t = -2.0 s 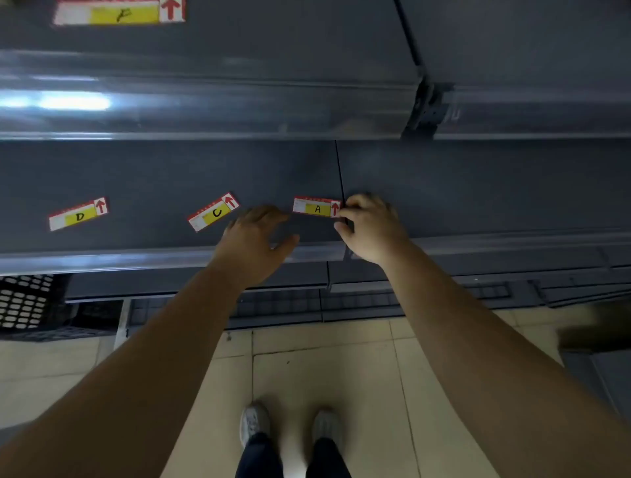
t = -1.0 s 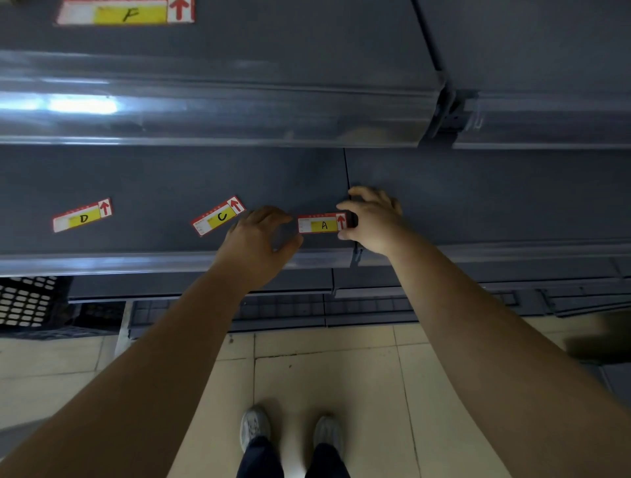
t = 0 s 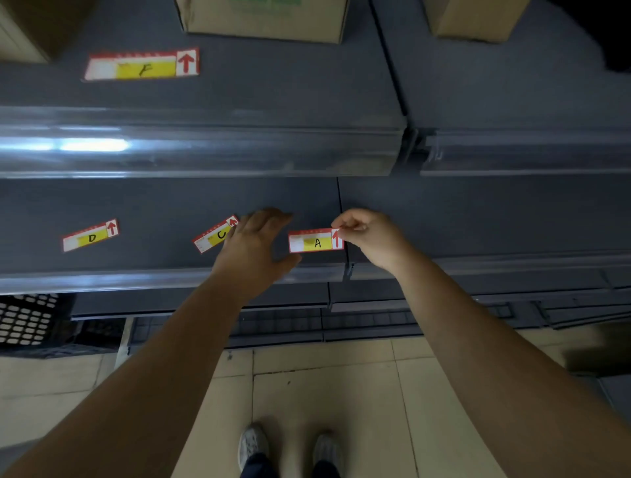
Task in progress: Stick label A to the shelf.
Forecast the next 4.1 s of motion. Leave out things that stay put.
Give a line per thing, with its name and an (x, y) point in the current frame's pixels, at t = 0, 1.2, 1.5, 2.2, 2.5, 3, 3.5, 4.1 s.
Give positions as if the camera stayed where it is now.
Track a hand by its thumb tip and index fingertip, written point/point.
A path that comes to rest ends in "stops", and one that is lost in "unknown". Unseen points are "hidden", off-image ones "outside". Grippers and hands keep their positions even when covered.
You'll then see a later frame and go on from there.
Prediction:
red and yellow label A: (315, 240) hidden hidden hidden outside outside outside outside

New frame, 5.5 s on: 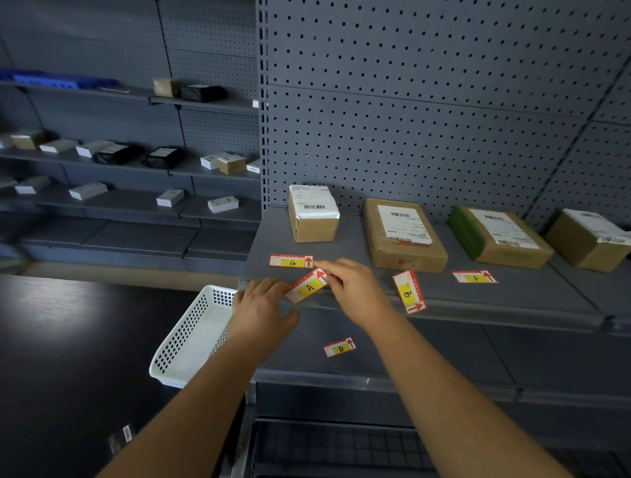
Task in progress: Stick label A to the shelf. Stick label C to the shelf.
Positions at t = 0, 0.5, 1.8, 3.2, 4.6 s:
red and yellow label C: hidden (424, 354) (424, 354) (424, 354) (441, 367)
left hand: (297, 305)/(292, 283) (300, 333)/(293, 305) outside (424, 367)/(412, 357) (433, 378)/(422, 355)
right hand: (330, 276)/(313, 262) (344, 309)/(338, 291) outside/(550, 477) (434, 355)/(428, 345) (451, 364)/(449, 360)

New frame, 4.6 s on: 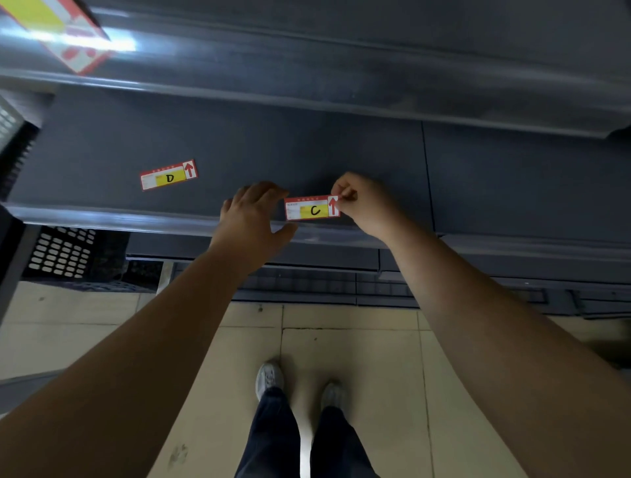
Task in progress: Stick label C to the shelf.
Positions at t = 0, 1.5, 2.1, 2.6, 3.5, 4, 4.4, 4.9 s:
red and yellow label C: (313, 207) hidden outside outside (555, 21) (525, 47) stops

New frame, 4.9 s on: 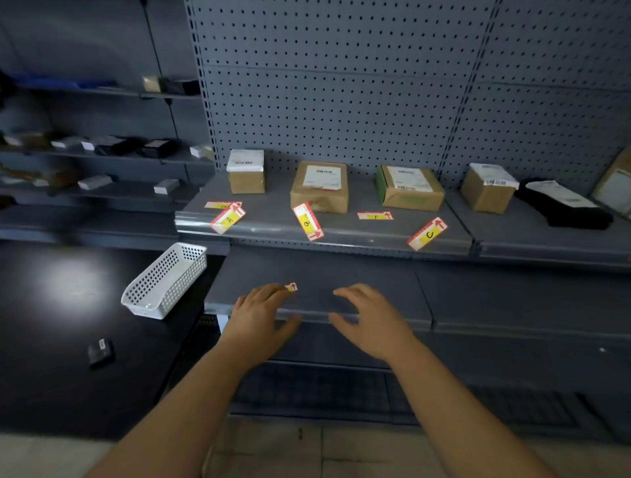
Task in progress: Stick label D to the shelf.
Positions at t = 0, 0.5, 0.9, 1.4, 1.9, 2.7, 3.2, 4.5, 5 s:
red and yellow label D: (291, 287) (291, 287) (291, 287) (291, 287) (291, 287) (286, 297) (286, 291) (366, 301) (615, 321)
left hand: (298, 316)/(293, 295) (262, 324)/(259, 306) (267, 307)/(265, 295) (267, 299)/(265, 290) (267, 300)/(264, 292) (268, 305)/(266, 296) (272, 302)/(269, 290) (343, 308)/(348, 280) (582, 328)/(584, 299)
right hand: (332, 312)/(334, 288) (292, 324)/(296, 305) (290, 303)/(294, 292) (291, 301)/(297, 295) (285, 295)/(296, 291) (295, 304)/(297, 294) (300, 290)/(297, 285) (389, 318)/(384, 283) outside

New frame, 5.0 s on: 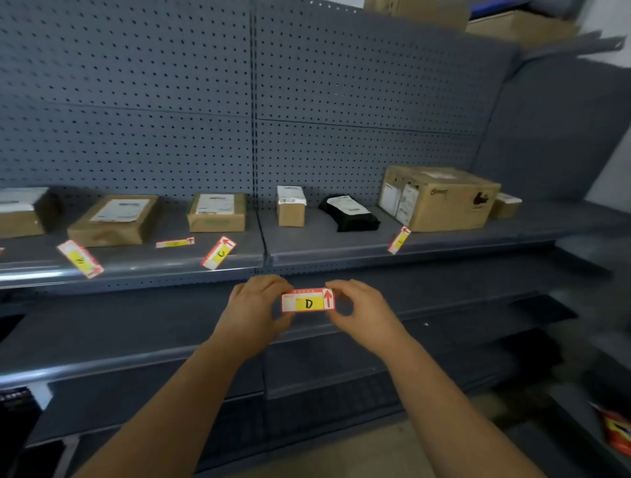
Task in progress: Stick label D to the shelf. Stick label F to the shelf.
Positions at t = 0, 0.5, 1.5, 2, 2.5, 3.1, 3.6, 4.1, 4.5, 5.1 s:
red and yellow label D: (308, 301) (336, 263) (332, 234) (329, 235) (326, 238) (313, 246) stops
left hand: (291, 312)/(292, 288) (322, 275)/(322, 257) (306, 267)/(300, 254) (309, 265)/(300, 255) (312, 264)/(300, 255) (310, 264)/(299, 252) (310, 266)/(300, 252) (336, 301)/(319, 286) (310, 338)/(293, 312) (96, 382)/(85, 350)
right hand: (327, 310)/(324, 283) (349, 271)/(346, 255) (343, 234)/(337, 224) (340, 233)/(334, 223) (338, 235)/(331, 226) (327, 237)/(316, 233) (336, 252)/(331, 236) (357, 297)/(351, 278) (340, 327)/(329, 301) (144, 368)/(146, 333)

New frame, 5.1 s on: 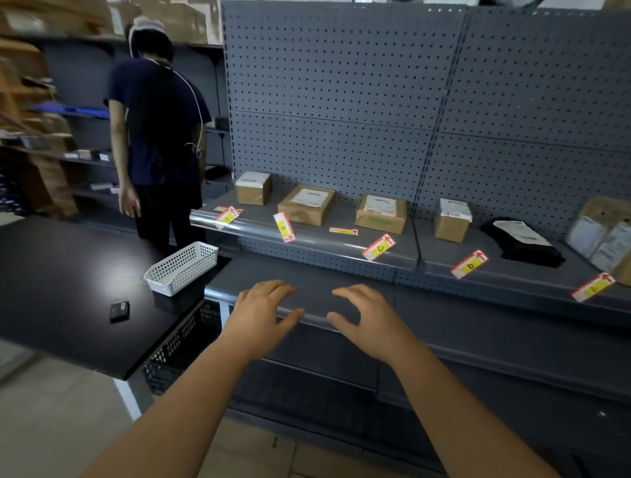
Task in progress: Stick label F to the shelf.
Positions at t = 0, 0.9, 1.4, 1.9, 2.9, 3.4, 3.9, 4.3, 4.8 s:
red and yellow label F: (344, 231) (344, 231) (344, 231) (344, 231) (343, 229) (343, 219) (342, 218) (357, 244) (548, 304)
left hand: (302, 308)/(295, 285) (311, 236)/(309, 225) (325, 213)/(324, 204) (334, 212)/(333, 202) (329, 213)/(328, 204) (330, 213)/(330, 201) (329, 223)/(331, 204) (344, 248)/(349, 231) (526, 310)/(531, 284)
right hand: (330, 312)/(332, 288) (327, 239)/(332, 227) (345, 217)/(349, 208) (350, 225)/(354, 219) (351, 230)/(353, 224) (354, 219)/(354, 214) (360, 221)/(356, 214) (365, 258)/(365, 241) (569, 322)/(568, 299)

